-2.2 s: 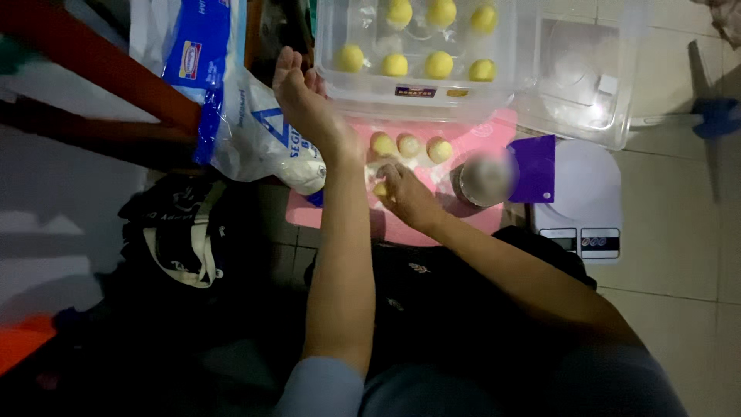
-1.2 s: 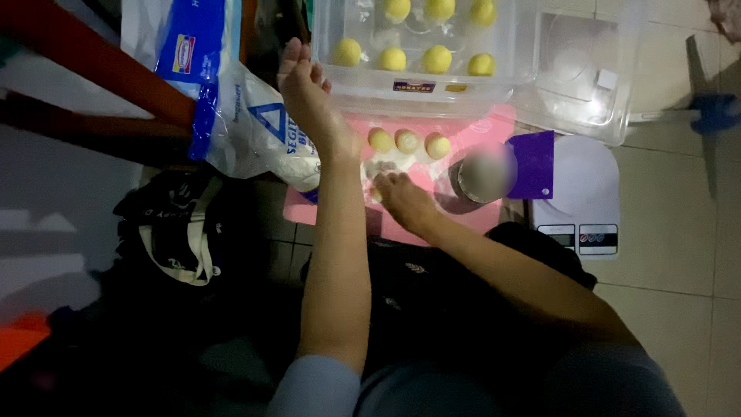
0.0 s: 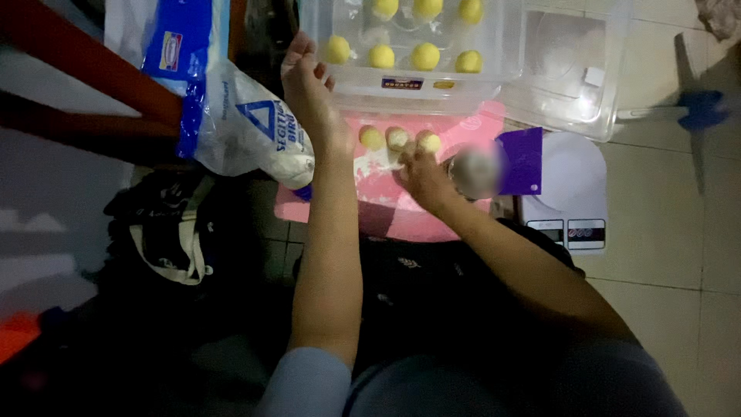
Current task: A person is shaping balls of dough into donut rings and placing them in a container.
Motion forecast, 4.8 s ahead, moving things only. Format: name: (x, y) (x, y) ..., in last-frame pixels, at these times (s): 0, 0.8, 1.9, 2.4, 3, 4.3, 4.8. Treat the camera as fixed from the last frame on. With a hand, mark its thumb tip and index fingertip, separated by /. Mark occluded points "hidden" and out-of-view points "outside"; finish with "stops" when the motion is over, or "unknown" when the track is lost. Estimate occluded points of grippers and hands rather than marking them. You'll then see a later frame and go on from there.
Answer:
small metal dough press: (476, 168) (403, 174) (403, 173) (407, 179) (397, 179) (472, 164) (476, 175)
left hand: (313, 62)/(305, 36) (330, 52)/(325, 31) (331, 56)/(329, 37) (334, 56)/(329, 37) (330, 55)/(327, 35) (332, 61)/(334, 35) (335, 63)/(332, 39)
right hand: (407, 181)/(402, 175) (389, 176)/(402, 167) (406, 174)/(413, 176) (405, 181)/(405, 163) (411, 188)/(396, 168) (474, 177)/(474, 146) (403, 174)/(407, 170)

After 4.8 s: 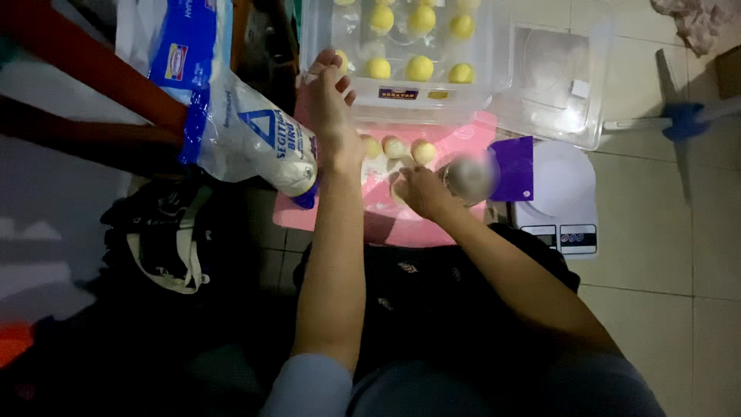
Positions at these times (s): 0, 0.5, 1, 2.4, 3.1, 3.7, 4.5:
yellow dough piece: (401, 190) (422, 164) (427, 159) (449, 134) (455, 134) (454, 152) (446, 159)
left hand: (335, 73)/(332, 51) (408, 84)/(415, 93) (422, 157)/(418, 141) (457, 144)/(431, 138) (450, 129)/(445, 149) (433, 112)/(425, 125) (434, 116)/(429, 128)
right hand: (399, 182)/(403, 178) (426, 168)/(428, 165) (426, 160)/(424, 162) (468, 140)/(449, 141) (471, 134)/(443, 164) (516, 132)/(446, 161) (488, 139)/(442, 176)

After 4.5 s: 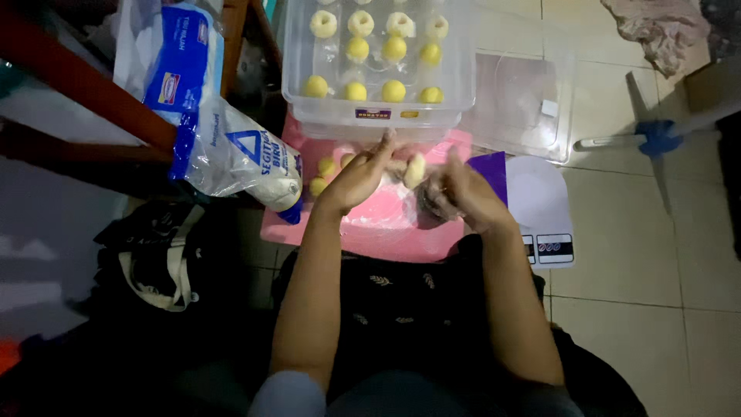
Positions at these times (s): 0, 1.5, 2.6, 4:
yellow dough piece: (415, 170) (422, 118) (320, 50) (320, 50)
yellow dough piece: (358, 49) (358, 49) hidden (399, 195)
left hand: (397, 129)/(400, 143) (286, 103)/(307, 95) (265, 117)/(272, 101) (272, 110)/(282, 93)
right hand: (453, 151)/(415, 187) (412, 114)/(419, 119) (372, 48)/(351, 51) (408, 189)/(408, 175)

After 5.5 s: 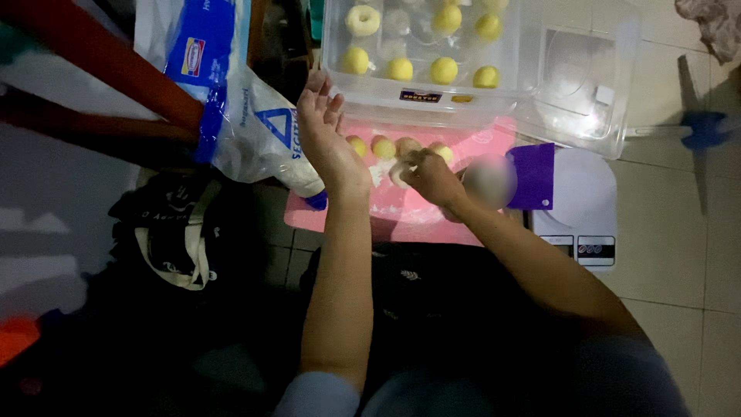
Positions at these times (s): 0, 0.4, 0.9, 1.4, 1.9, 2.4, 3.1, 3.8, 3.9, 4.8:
yellow dough piece: (399, 175) (394, 181) (393, 180) (392, 178) (401, 186) (410, 193) stops
small metal dough press: (492, 180) (492, 180) (492, 180) (492, 180) (492, 180) (454, 183) (408, 188) (407, 188) (412, 187) (406, 194)
left hand: (309, 96)/(317, 76) (314, 97)/(323, 76) (315, 97)/(327, 78) (317, 99)/(329, 76) (315, 95)/(329, 73) (318, 94)/(327, 72) (328, 88)/(338, 73) (324, 89)/(337, 72) (322, 94)/(333, 76) (328, 90)/(337, 72)
right hand: (408, 172)/(409, 173) (388, 184)/(386, 168) (398, 175)/(394, 182) (396, 171)/(399, 165) (406, 191)/(402, 183) (437, 179)/(437, 165) (399, 190)/(405, 181) (421, 194)/(412, 182) (418, 194)/(408, 200) (418, 201)/(405, 189)

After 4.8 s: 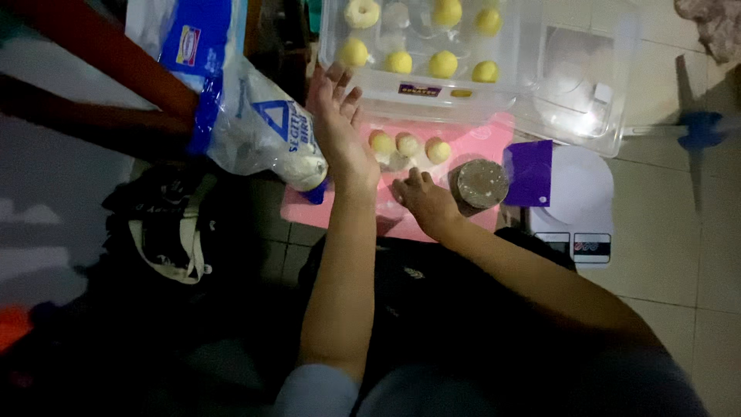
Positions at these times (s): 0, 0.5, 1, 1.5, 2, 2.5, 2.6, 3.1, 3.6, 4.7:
yellow dough piece: (407, 189) (407, 189) (407, 189) (407, 189) (407, 189) (407, 189) (406, 189) (426, 166) (449, 146) (452, 144)
small metal dough press: (404, 190) (403, 182) (412, 184) (416, 172) (433, 163) (488, 186) stops
left hand: (326, 83)/(335, 66) (321, 85)/(334, 67) (327, 83)/(338, 63) (327, 77)/(329, 59) (323, 80)/(335, 67) (335, 84)/(347, 65) (333, 83)/(345, 67) (425, 106)/(429, 103) (456, 149)/(448, 136) (460, 143)/(453, 134)
right hand: (416, 197)/(402, 185) (395, 181)/(400, 180) (419, 195)/(414, 184) (443, 186)/(403, 178) (447, 192)/(449, 190) (411, 187)/(405, 172) (403, 188)/(398, 174) (417, 178)/(425, 165) (470, 143)/(459, 142) (497, 137)/(476, 122)

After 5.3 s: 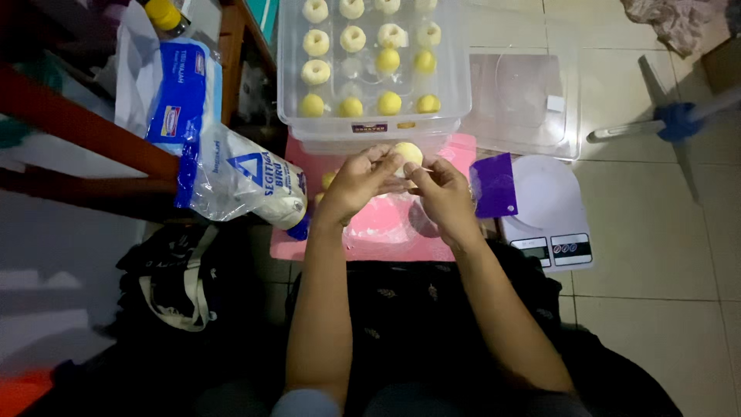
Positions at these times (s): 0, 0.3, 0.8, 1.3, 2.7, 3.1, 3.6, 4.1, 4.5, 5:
yellow dough piece: (405, 158) (413, 162) (432, 161) (430, 144) (396, 149) (415, 157) (408, 164) (406, 168) (412, 170) (419, 170)
left hand: (404, 153)/(404, 150) (410, 160)/(411, 154) (415, 161)/(404, 156) (434, 164)/(406, 152) (409, 146)/(380, 160) (368, 126)/(391, 126) (365, 125)/(385, 129) (368, 124)/(396, 135) (367, 137)/(401, 148) (369, 129)/(390, 143)
right hand: (405, 166)/(408, 160) (408, 168)/(410, 162) (432, 168)/(428, 167) (431, 149)/(426, 164) (426, 155)/(430, 135) (457, 128)/(411, 162) (459, 144)/(414, 185) (439, 151)/(406, 191) (433, 146)/(422, 201) (416, 166)/(419, 174)

